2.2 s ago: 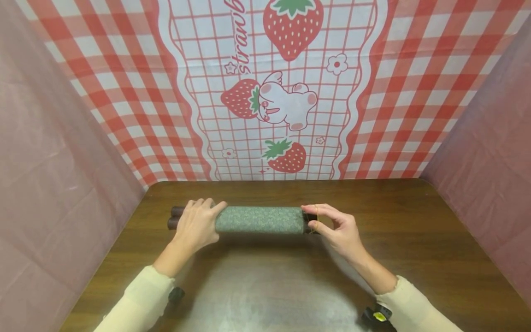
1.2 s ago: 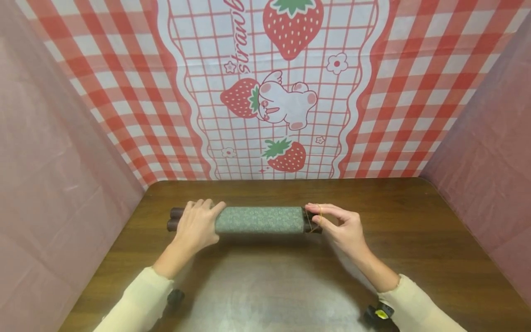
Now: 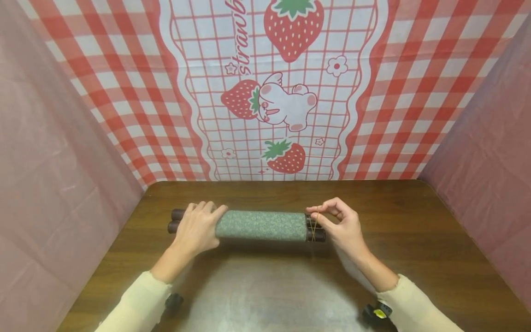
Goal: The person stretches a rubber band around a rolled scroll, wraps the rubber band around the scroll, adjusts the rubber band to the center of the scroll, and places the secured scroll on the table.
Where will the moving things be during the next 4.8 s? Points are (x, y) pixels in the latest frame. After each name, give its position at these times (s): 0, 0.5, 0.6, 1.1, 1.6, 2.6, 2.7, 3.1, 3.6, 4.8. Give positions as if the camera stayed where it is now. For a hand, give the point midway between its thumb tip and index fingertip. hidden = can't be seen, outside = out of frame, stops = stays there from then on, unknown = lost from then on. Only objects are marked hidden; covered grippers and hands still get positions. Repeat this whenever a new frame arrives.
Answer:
green rolled scroll with dark rods: (248, 225) (247, 224) (247, 224) (248, 225) (247, 224) (246, 223) (247, 224) (252, 224) (261, 228) (275, 227)
left hand: (226, 220) (226, 220) (226, 220) (226, 221) (225, 219) (224, 219) (225, 220) (231, 221) (237, 223) (238, 222)
right hand: (320, 213) (316, 214) (316, 214) (317, 213) (316, 214) (312, 221) (312, 223) (313, 224) (320, 229) (338, 228)

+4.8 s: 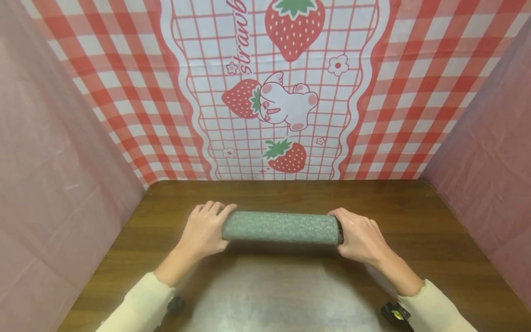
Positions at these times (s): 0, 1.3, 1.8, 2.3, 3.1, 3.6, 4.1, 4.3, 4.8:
green rolled scroll with dark rods: (275, 227) (278, 224) (281, 222) (269, 221) (270, 223) (268, 221) (265, 218) stops
left hand: (238, 222) (233, 220) (239, 219) (229, 221) (231, 221) (229, 221) stops
right hand: (338, 228) (326, 224) (328, 222) (334, 219) (338, 222) (339, 223) (335, 228) (333, 229) (329, 231)

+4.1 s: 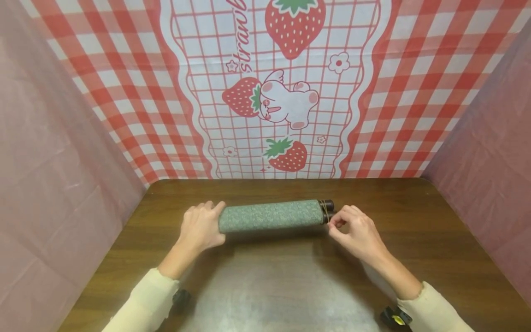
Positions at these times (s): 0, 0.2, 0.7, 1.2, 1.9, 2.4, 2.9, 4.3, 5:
green rolled scroll with dark rods: (265, 217) (265, 217) (265, 217) (266, 217) (268, 220) (268, 220) (267, 221) (267, 225) (269, 228)
yellow rubber band: (325, 213) (324, 214) (323, 214) (322, 214) (322, 213) (324, 215) (322, 217) (327, 225) (329, 230)
right hand: (336, 227) (334, 228) (330, 230) (325, 232) (321, 231) (327, 224) (328, 226) (334, 217) (333, 223)

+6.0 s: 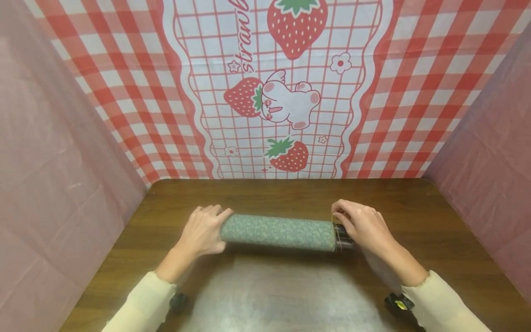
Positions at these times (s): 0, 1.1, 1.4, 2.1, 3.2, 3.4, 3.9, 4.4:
yellow rubber band: (335, 233) (337, 243) (334, 237) (334, 235) (327, 223) stops
right hand: (337, 213) (325, 217) (327, 215) (331, 217) (339, 215) (338, 218) (333, 223) (334, 223)

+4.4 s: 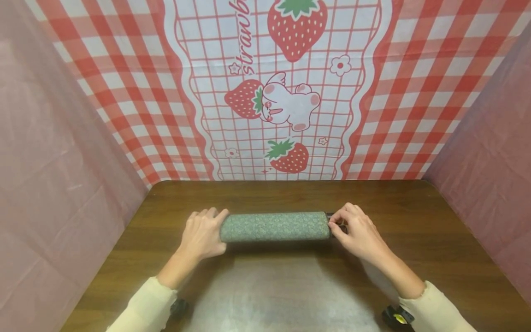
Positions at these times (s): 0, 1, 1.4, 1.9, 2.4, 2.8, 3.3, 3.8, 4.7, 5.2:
yellow rubber band: (328, 224) (328, 214) (326, 215) (325, 217) (324, 216) (323, 214) (324, 214) (325, 215) (327, 218) (327, 223)

